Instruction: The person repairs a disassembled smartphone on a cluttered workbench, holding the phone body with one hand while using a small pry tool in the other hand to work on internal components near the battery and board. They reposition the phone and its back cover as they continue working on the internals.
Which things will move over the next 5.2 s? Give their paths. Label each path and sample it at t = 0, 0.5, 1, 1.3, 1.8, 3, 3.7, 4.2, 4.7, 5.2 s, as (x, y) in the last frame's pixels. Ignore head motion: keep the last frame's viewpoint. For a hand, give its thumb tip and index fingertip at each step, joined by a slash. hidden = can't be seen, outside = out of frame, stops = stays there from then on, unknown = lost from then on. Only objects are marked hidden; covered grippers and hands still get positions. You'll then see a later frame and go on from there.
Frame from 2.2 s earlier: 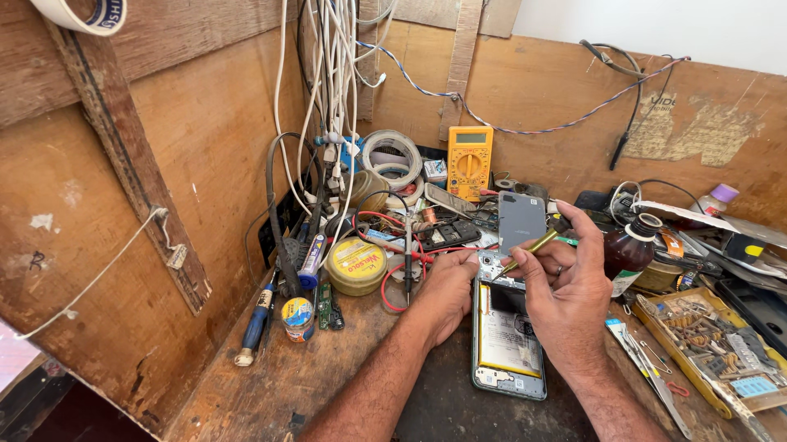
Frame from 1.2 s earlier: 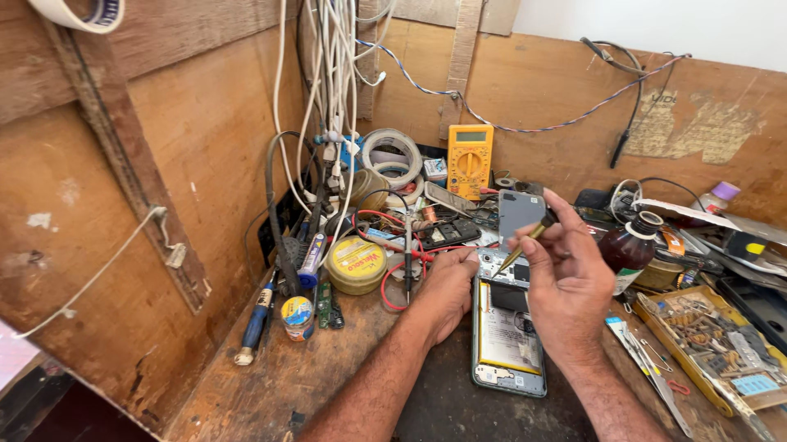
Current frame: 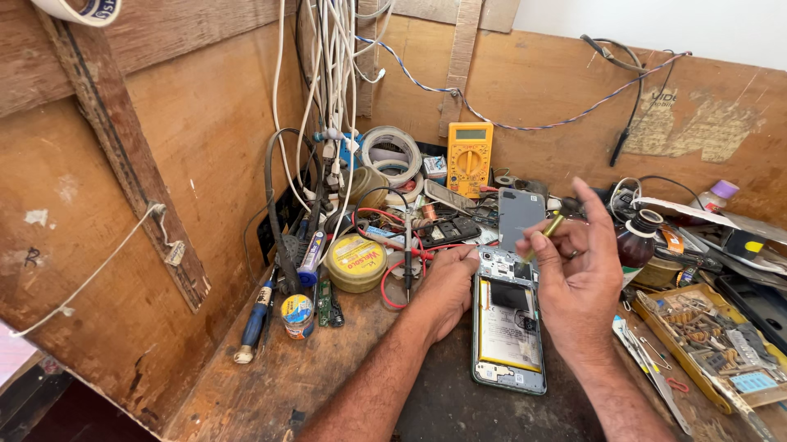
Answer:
small yellow-green screwdriver with black cap: (542, 235) (518, 268) (513, 273) (562, 260) (572, 300) (511, 270) (589, 299) (590, 276) (581, 236) (559, 281)
left hand: (479, 251)/(499, 252) (481, 251)/(500, 254) (479, 252)/(499, 254) (480, 251)/(501, 252) (480, 253)/(501, 252) (485, 264)/(506, 255) (486, 257)/(506, 253) (485, 254)/(502, 255) (494, 266)/(503, 260) (492, 266)/(499, 255)
right hand: (536, 240)/(575, 191) (500, 279)/(510, 274) (501, 280)/(514, 276) (534, 265)/(545, 267) (549, 311)/(566, 309) (492, 275)/(500, 268) (552, 299)/(556, 303) (566, 286)/(564, 272) (575, 233)/(573, 227) (533, 285)/(540, 278)

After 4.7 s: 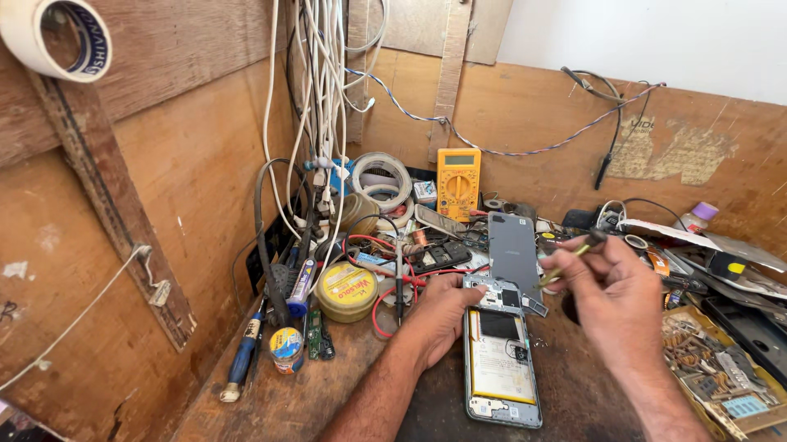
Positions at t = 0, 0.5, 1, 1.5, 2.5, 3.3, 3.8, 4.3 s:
small yellow-green screwdriver with black cap: (569, 259) (550, 304) (543, 309) (542, 308) (569, 316) (530, 308) (550, 303) (572, 321)
right hand: (563, 256)/(562, 249) (524, 308)/(532, 300) (524, 313)/(533, 306) (524, 311)/(540, 306) (542, 315)/(553, 315) (508, 312)/(519, 306) (522, 302)/(537, 300) (542, 322)/(551, 322)

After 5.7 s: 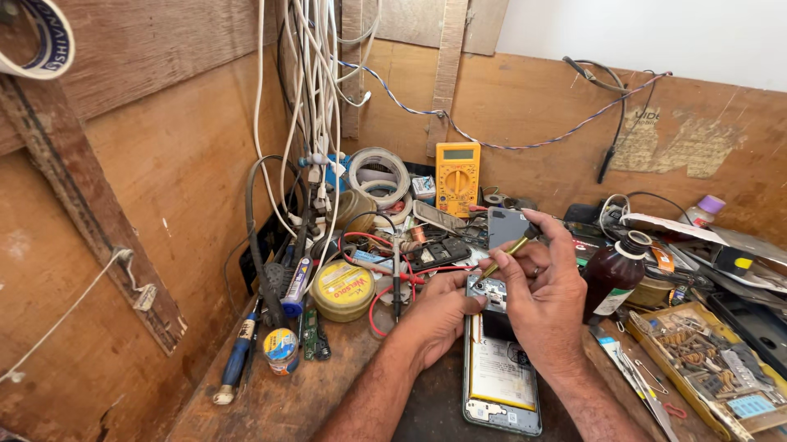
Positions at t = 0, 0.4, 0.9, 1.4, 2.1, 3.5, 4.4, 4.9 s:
left hand: (484, 301)/(494, 268) (486, 302)/(501, 279) stops
right hand: (502, 258)/(526, 215) (492, 259)/(521, 214) (486, 256)/(511, 210) (485, 260)/(512, 209) (484, 251)/(506, 206) (490, 242)/(510, 202) (489, 250)/(513, 198) (489, 252)/(513, 204)

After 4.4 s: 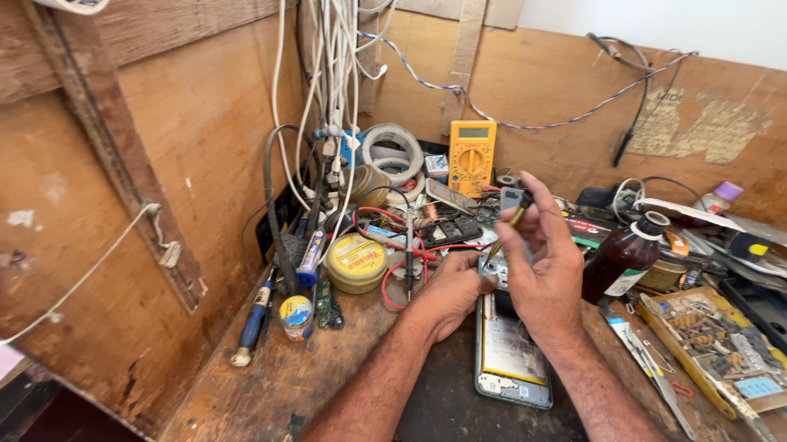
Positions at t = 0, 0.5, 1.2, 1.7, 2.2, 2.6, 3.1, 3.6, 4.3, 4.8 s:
small yellow-green screwdriver with black cap: (508, 228) (511, 232) (536, 227) (511, 254) (502, 255) (576, 282) (571, 289) (575, 248) (536, 230) (520, 227)
right hand: (501, 230)/(528, 177) (501, 232)/(527, 184) (530, 233)/(565, 181) (488, 267)/(492, 259) (491, 264)/(499, 261) (545, 291)/(553, 289) (545, 298)/(556, 298) (569, 259)/(553, 245) (526, 231)/(566, 186) (513, 232)/(545, 185)

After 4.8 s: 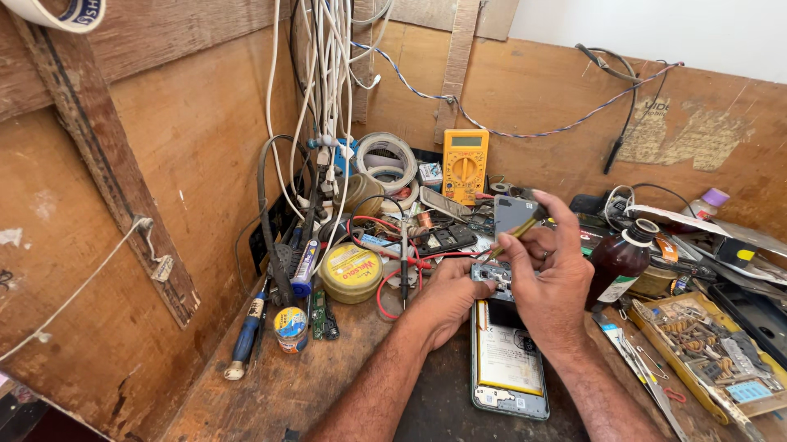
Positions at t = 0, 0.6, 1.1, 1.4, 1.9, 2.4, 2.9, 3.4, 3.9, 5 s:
small yellow-green screwdriver with black cap: (514, 235) (505, 232) (502, 227) (501, 229) (493, 224) (502, 232) (509, 232) stops
opened smartphone body with exposed battery: (508, 340) (508, 340) (503, 339) (501, 338) (502, 341) (496, 327) (501, 341) stops
left hand: (494, 289)/(505, 265) (495, 287)/(501, 276) (491, 288)/(498, 280) (488, 287)/(494, 277) (488, 287)/(497, 272) (477, 271)/(487, 257) (486, 287)/(496, 275) stops
right hand: (507, 240)/(538, 193) (495, 246)/(517, 193) (483, 244)/(513, 189) (478, 250)/(516, 188) (475, 223)/(493, 179) (500, 228)/(523, 184) (504, 234)/(528, 186) (498, 237)/(528, 187) (499, 230)/(524, 187) (509, 237)/(537, 184)

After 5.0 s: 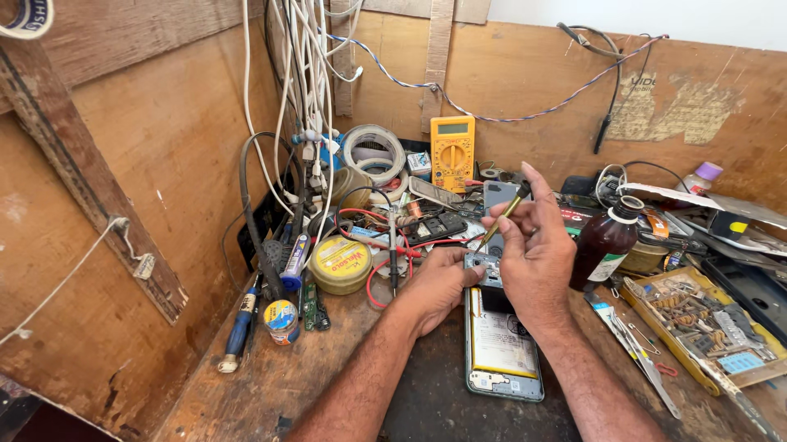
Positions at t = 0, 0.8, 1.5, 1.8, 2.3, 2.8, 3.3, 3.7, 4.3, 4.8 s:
small yellow-green screwdriver with black cap: (500, 219) (503, 245) (500, 242) (556, 273) (579, 285) (559, 236) (558, 222) (563, 230) (553, 236) (548, 238)
right hand: (500, 222)/(525, 167) (487, 254)/(498, 254) (499, 253)/(508, 249) (552, 290)/(562, 285) (562, 295)/(574, 284) (554, 217)/(543, 223) (544, 222)/(560, 200) (553, 229)/(598, 186) (546, 231)/(585, 189) (545, 227)/(585, 189)

